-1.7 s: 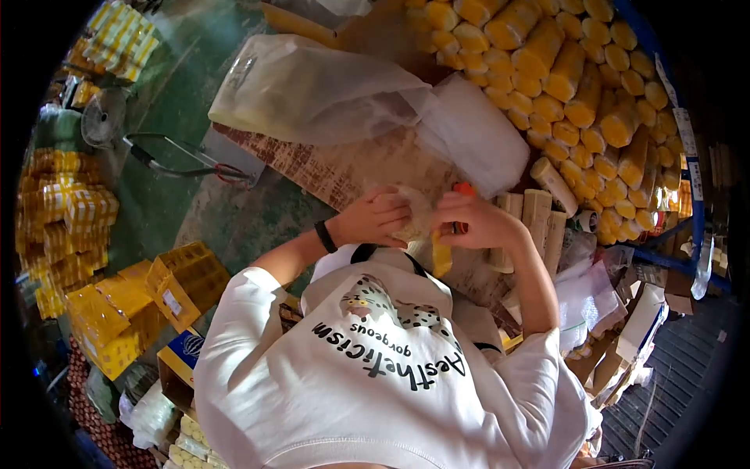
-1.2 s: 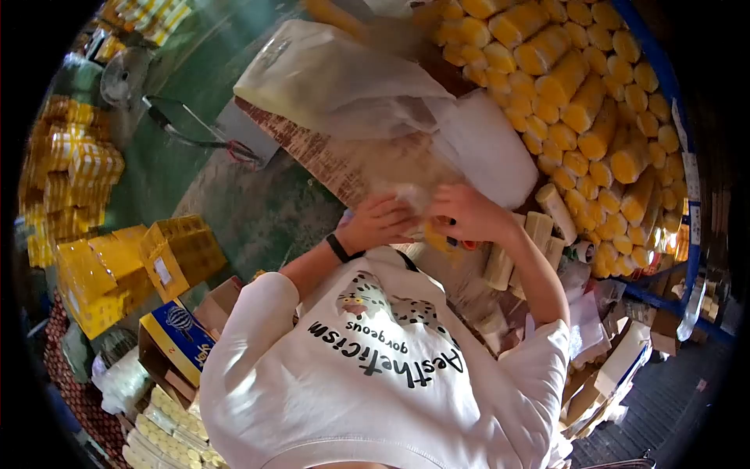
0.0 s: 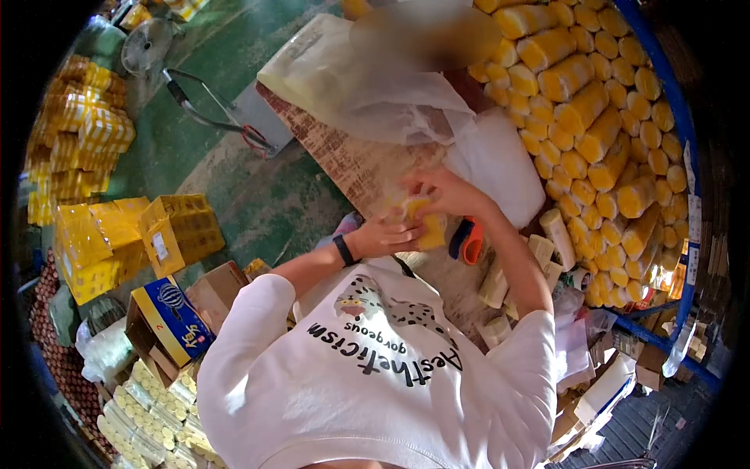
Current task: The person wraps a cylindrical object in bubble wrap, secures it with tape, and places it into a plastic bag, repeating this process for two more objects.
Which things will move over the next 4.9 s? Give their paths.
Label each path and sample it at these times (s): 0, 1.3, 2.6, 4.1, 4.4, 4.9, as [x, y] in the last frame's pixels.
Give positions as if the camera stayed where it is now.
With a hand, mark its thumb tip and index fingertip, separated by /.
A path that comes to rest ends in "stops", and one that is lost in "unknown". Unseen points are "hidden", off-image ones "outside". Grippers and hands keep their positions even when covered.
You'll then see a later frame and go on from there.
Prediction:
bubble-wrapped cylinder with yellow tape: [416, 223] [440, 237] [433, 236] [438, 230] [412, 232] [425, 216]
strip of yellow tape: [424, 222] [448, 245] [444, 243] hidden hidden hidden
left hand: [413, 242]/[424, 236] [455, 262]/[470, 220] [426, 239]/[438, 198] [462, 231]/[475, 206] [433, 220]/[436, 210] [437, 186]/[441, 177]
right hand: [417, 214]/[407, 193] [513, 245]/[510, 240] [457, 268]/[470, 235] [469, 226]/[451, 208] [427, 234]/[424, 212] [426, 235]/[438, 220]

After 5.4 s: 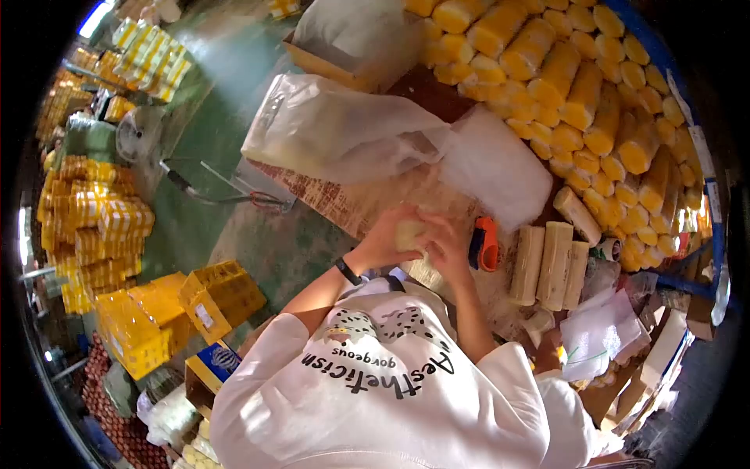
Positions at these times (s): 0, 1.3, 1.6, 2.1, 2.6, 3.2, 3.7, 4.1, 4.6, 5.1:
orange and blue tape dispenser: [484, 243] [521, 257] [499, 290] [432, 280] [450, 267] [497, 269] [515, 265] [496, 274] [479, 272] [494, 249]
clear bubble wrap sheet: hidden hidden [566, 270] [512, 273] [496, 267] [559, 119] [500, 165] stops
strip of yellow tape: hidden hidden hidden hidden hidden hidden hidden hidden [463, 282] [429, 223]
left hand: [419, 254]/[418, 214] [407, 246]/[400, 204] [375, 204]/[382, 187] [397, 294]/[451, 253] [506, 241]/[520, 224] [545, 114]/[543, 120] [511, 162]/[505, 173] [479, 263]/[500, 251] [431, 292]/[443, 292] [434, 227]/[434, 211]
right hand: [420, 243]/[422, 239] [485, 276]/[500, 251] [454, 312]/[479, 275] [442, 290]/[465, 266] [466, 295]/[480, 281] [485, 297]/[494, 287] [495, 284]/[509, 276] [479, 289]/[500, 282] [469, 292]/[476, 282] [482, 257]/[498, 260]

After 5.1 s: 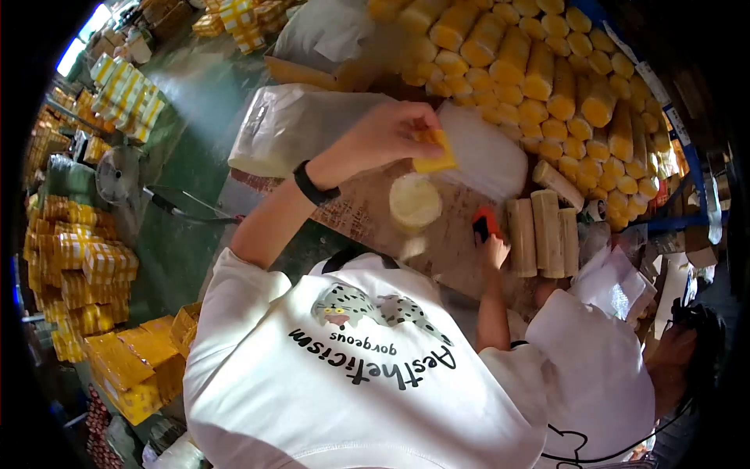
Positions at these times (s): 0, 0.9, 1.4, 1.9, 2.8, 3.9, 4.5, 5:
strip of yellow tape: [434, 151] [541, 145] [473, 157] [450, 209] [421, 200] [413, 196] [410, 200] [414, 202]
left hand: [439, 152]/[435, 140] [404, 174]/[391, 135] [420, 216]/[416, 189] [409, 202]/[408, 188] [411, 209]/[407, 191] [419, 219]/[406, 184] [412, 230]/[404, 189] [413, 188]/[411, 173]
right hand: [477, 237]/[492, 238] [495, 189]/[511, 168] [421, 204]/[445, 166] [457, 213]/[457, 200] [419, 198]/[430, 195] [414, 183]/[433, 183] [410, 231]/[413, 200] [411, 245]/[398, 229]

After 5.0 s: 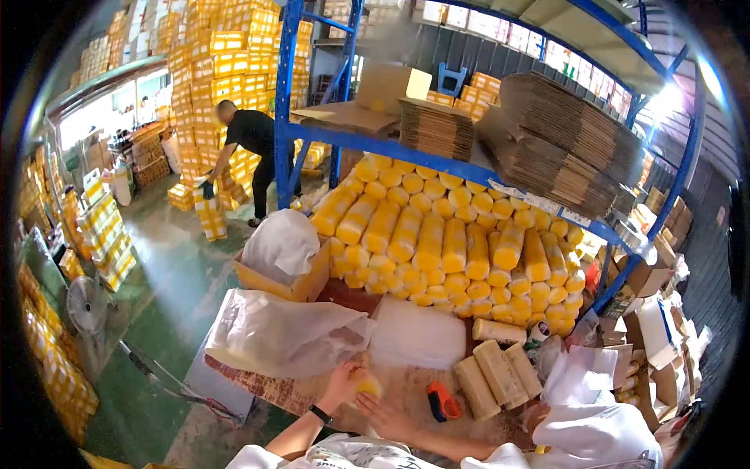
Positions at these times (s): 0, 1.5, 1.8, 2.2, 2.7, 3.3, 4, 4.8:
strip of yellow tape: [367, 386] [361, 384] [373, 390] [368, 383] [363, 376] [362, 376] [361, 372] [371, 373]
small scrap of yellow tape: hidden [381, 365] [449, 259] [477, 178] [471, 182] [474, 179] hidden hidden
left hand: [365, 375]/[361, 363] [352, 352]/[339, 323] [382, 396]/[381, 372] [378, 388]/[377, 373] [377, 386]/[377, 373] [380, 389]/[381, 374] [384, 394]/[386, 376] [379, 392]/[358, 354]
right hand: [371, 418]/[357, 407] [386, 367]/[384, 363] [449, 267]/[449, 264] [479, 180]/[479, 183] [476, 176]/[474, 186] [467, 246]/[470, 245] [437, 397]/[449, 398] [433, 405]/[442, 402]

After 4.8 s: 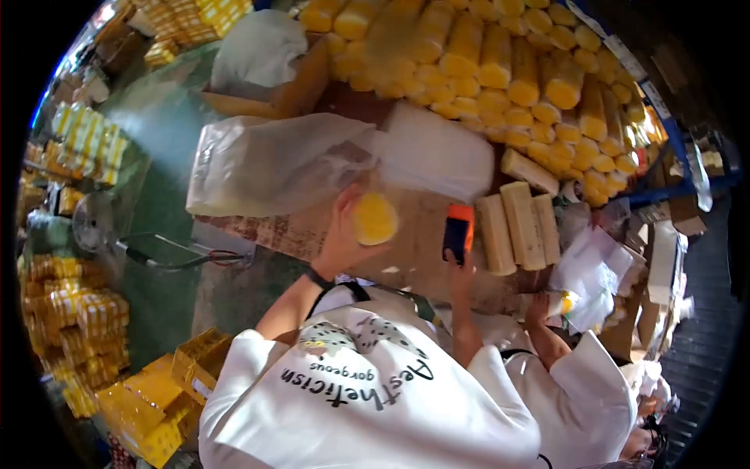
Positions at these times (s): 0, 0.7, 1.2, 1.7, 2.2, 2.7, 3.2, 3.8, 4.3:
bubble-wrapped cylinder with yellow tape: [374, 219] [343, 221] [346, 234] [324, 239] [324, 239] [324, 239] [324, 239] [324, 239] [337, 251]
orange and blue tape dispenser: [458, 233] [416, 239] [385, 246] [345, 279] [321, 286] [333, 284] [338, 287] [360, 242] [388, 248]
strip of yellow tape: [374, 219] [324, 205] hidden hidden hidden hidden hidden hidden hidden
left hand: [384, 243]/[357, 192] [335, 213]/[321, 180] [324, 243]/[313, 219] [307, 288]/[309, 281] [257, 264]/[261, 265] [279, 241]/[278, 237] [290, 236]/[290, 231] [283, 229]/[283, 228] [307, 243]/[300, 242]
right hand: [447, 252]/[458, 249] [412, 259]/[419, 241] [399, 260]/[394, 239] [356, 294]/[355, 278] [331, 303]/[340, 291] [338, 304]/[354, 293] [342, 304]/[357, 294] [367, 241]/[381, 234] [397, 248]/[406, 244]

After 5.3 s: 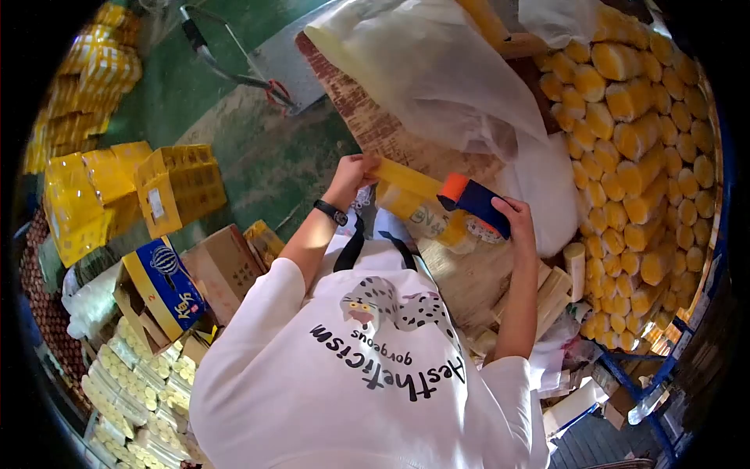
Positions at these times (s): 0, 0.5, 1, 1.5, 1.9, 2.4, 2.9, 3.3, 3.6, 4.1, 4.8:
bubble-wrapped cylinder with yellow tape: [427, 217] [427, 217] [427, 218] [440, 228] [444, 229] [446, 228] [494, 243] [467, 231] [467, 233] [407, 187] [432, 175]
orange and blue tape dispenser: [475, 205] [459, 225] [457, 235] [495, 280] [509, 277] [492, 259] [518, 268] [493, 257] [497, 259] [405, 217] [468, 208]
left hand: [376, 157]/[379, 161] [381, 178]/[373, 187] [403, 230]/[424, 185] [403, 233]/[415, 199] [403, 236]/[414, 201] [435, 244]/[462, 227] [462, 258]/[498, 217] [450, 250]/[475, 201] [435, 244]/[463, 194] [359, 173]/[351, 152] [389, 149]/[383, 143]
right hand: [494, 199]/[492, 208] [471, 224]/[479, 229] [465, 238]/[474, 239] [499, 291]/[510, 281] [516, 285]/[524, 277] [498, 264]/[502, 259] [529, 276]/[535, 266] [502, 269]/[512, 257] [506, 267]/[518, 258] [407, 225]/[427, 214] [470, 216]/[484, 201]

